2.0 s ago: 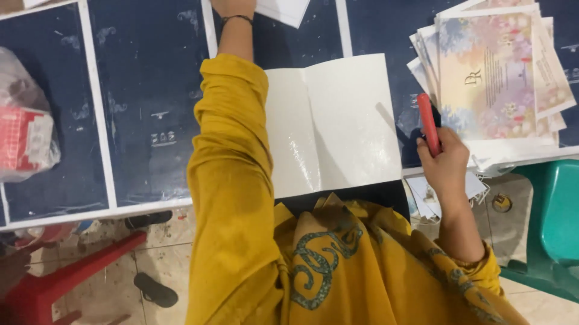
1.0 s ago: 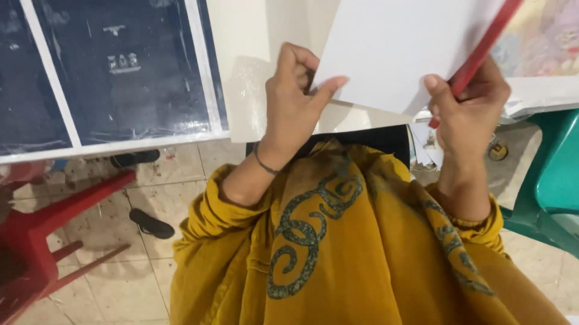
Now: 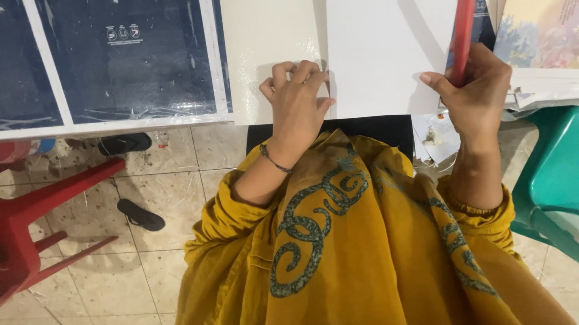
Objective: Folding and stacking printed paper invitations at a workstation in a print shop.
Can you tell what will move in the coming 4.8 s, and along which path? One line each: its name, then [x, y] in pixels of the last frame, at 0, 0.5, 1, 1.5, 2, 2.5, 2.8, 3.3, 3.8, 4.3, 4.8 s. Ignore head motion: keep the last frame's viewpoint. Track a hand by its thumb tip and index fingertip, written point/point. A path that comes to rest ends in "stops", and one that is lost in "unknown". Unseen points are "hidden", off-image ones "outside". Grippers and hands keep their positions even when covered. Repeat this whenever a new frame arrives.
red folding stick: [462, 38] [439, 35] [431, 32] [432, 60] [419, 60] [331, 3] [303, 59] [357, 73] [444, 33] [454, 50] [499, 37]
floral printed invitation: [280, 50] [307, 41] [310, 49] [374, 38] [373, 31] [372, 26] [374, 19] [378, 26] [385, 26] [362, 50] outside
white insert card: [387, 56] [379, 46] [374, 44] hidden hidden hidden hidden hidden hidden hidden hidden
left hand: [331, 100]/[328, 78] [329, 101]/[336, 88] [277, 141]/[264, 107] [389, 99]/[387, 49] [388, 118]/[390, 64] [377, 151]/[397, 128] [373, 149]/[393, 128] [333, 88]/[333, 76] [354, 83]/[336, 53] [342, 62]/[350, 68] [326, 62]/[337, 52]
right hand: [417, 70]/[448, 65] [408, 75]/[435, 70] [403, 72]/[432, 69] [411, 94]/[429, 66] [424, 85]/[429, 60] [336, 15]/[356, 19] [334, 14]/[348, 17] [424, 51]/[421, 55] [419, 66]/[438, 62] [422, 85]/[432, 75] outside

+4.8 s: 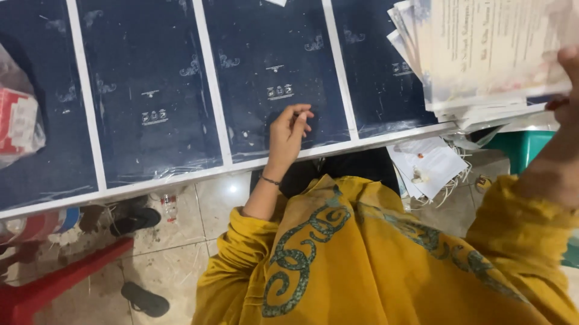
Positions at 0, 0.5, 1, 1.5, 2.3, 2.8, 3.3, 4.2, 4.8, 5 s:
red folding stick: [424, 83] [454, 72] [370, 87] [370, 90] [375, 88] [379, 85] [371, 87] outside [538, 22] [541, 18]
floral printed invitation: [502, 43] [458, 45] [458, 45] [458, 45] [458, 45] [458, 45] [458, 45] [458, 45] [447, 50] [443, 46]
stack of folded invitations: [475, 72] [475, 72] [475, 72] [475, 72] [475, 72] [475, 72] [475, 72] [475, 72] [481, 45] [483, 39]
left hand: [304, 114]/[311, 107] [309, 115]/[314, 112] [279, 116]/[278, 123] [270, 113]/[275, 111] [276, 113]/[282, 106] [277, 113]/[284, 107] [277, 116]/[282, 106] [277, 109]/[282, 104] [430, 81]/[418, 69] [437, 65]/[418, 73]
right hand: [545, 64]/[545, 57] [441, 93]/[444, 94] [376, 96]/[386, 86] [381, 97]/[386, 88] [384, 94]/[391, 87] [386, 90]/[394, 87] [381, 93]/[390, 83] outside [496, 29]/[507, 49] [495, 28]/[504, 52]

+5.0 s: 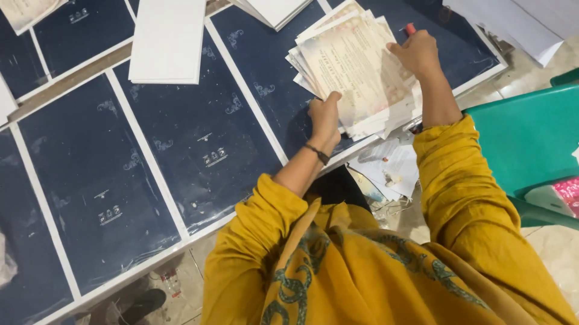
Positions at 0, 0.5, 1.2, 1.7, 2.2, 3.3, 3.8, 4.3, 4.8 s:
red folding stick: [412, 31] [424, 61] stops
floral printed invitation: [355, 69] [344, 74] hidden hidden hidden hidden hidden hidden hidden
stack of folded invitations: [355, 72] [342, 77] [268, 119] [243, 129] [269, 118] [235, 114] [239, 116] [238, 114] [247, 125]
left hand: [340, 95]/[328, 105] [329, 96]/[317, 98] [262, 137]/[222, 89] [252, 146]/[194, 73] [258, 155]/[225, 96] [202, 97]/[221, 78] [222, 101]/[235, 84] [218, 106]/[233, 91] [224, 107]/[233, 88]
right hand: [388, 44]/[403, 60] [380, 61]/[399, 71] [315, 123]/[327, 90] [315, 133]/[334, 64] [310, 136]/[320, 129] [249, 136]/[252, 98] [272, 160]/[275, 104] [261, 142]/[263, 79] [277, 167]/[273, 115]

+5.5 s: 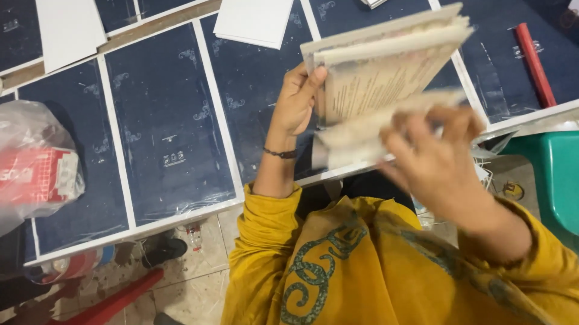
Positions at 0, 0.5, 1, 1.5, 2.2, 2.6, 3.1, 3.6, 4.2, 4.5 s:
stack of folded invitations: [387, 86] [384, 84] [385, 92] [384, 92] [389, 87] [382, 89] [376, 99] [387, 86] [393, 91] [390, 92]
left hand: [323, 69]/[335, 53] [313, 77]/[338, 79] [310, 75]/[330, 93] [315, 81]/[339, 71] [316, 74]/[338, 72] [309, 82]/[324, 112] [307, 62]/[337, 58] [309, 88]/[326, 66] [342, 125]/[334, 76] [359, 114]/[339, 89]
right hand: [365, 156]/[394, 142] [361, 133]/[392, 55] [375, 162]/[401, 102] [368, 156]/[387, 89] [367, 164]/[378, 100] [363, 153]/[395, 83] [372, 172]/[400, 152] [354, 135]/[407, 88] [383, 119]/[413, 73] [378, 124]/[404, 92]

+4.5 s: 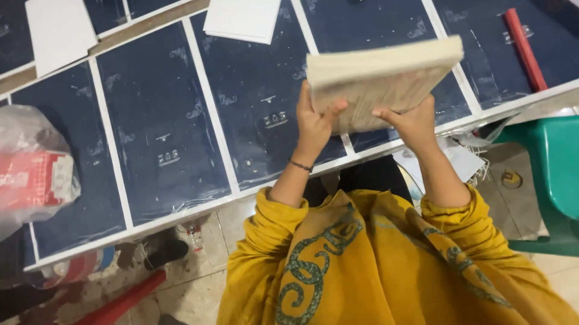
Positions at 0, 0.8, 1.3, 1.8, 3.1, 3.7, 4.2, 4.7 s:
red folding stick: [526, 51] [526, 51] [526, 51] [526, 51] [526, 51] [530, 35] [489, 26] [372, 84]
stack of folded invitations: [382, 83] [394, 107] [395, 75] [391, 92] [419, 73] [454, 58] stops
left hand: [349, 105]/[328, 81] [357, 144]/[345, 130] [366, 128]/[347, 110] [364, 119]/[359, 107] [360, 124]/[362, 109] [360, 128]/[365, 119] [358, 134]/[362, 128] [256, 132]/[256, 129]
right hand: [371, 115]/[395, 82] [368, 142]/[384, 124] [389, 127]/[415, 111] [496, 73]/[493, 84] [450, 109]/[462, 88] [524, 68]/[522, 60] [484, 64]/[489, 61] [393, 101]/[399, 93]

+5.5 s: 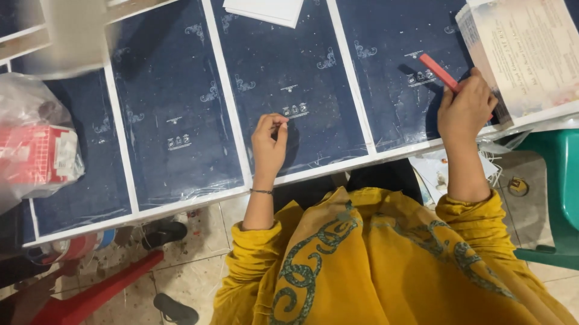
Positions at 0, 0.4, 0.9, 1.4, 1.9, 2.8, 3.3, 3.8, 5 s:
red folding stick: [443, 75] [431, 75] [448, 68] [446, 83] [428, 89] [450, 88] [523, 130] [479, 139] [529, 143]
floral printed invitation: [72, 34] [72, 34] [156, 25] hidden hidden hidden hidden hidden hidden
floral printed invitation: hidden hidden hidden hidden hidden [166, 92] [393, 124] [370, 118] [372, 120]
left hand: [282, 124]/[287, 122] [252, 80]/[252, 76] [174, 55]/[181, 42] [274, 117]/[248, 93] [270, 121]/[253, 101] [172, 109]/[174, 91] [324, 119]/[348, 122] [425, 164]/[406, 157] [398, 158]/[398, 153]
right hand: [450, 89]/[462, 85] [441, 88]/[456, 87] [439, 83]/[456, 83] [438, 89]/[454, 89] [438, 92]/[454, 92] [446, 90]/[456, 90] [456, 121]/[418, 125] [418, 146]/[411, 147] [410, 147]/[412, 145]

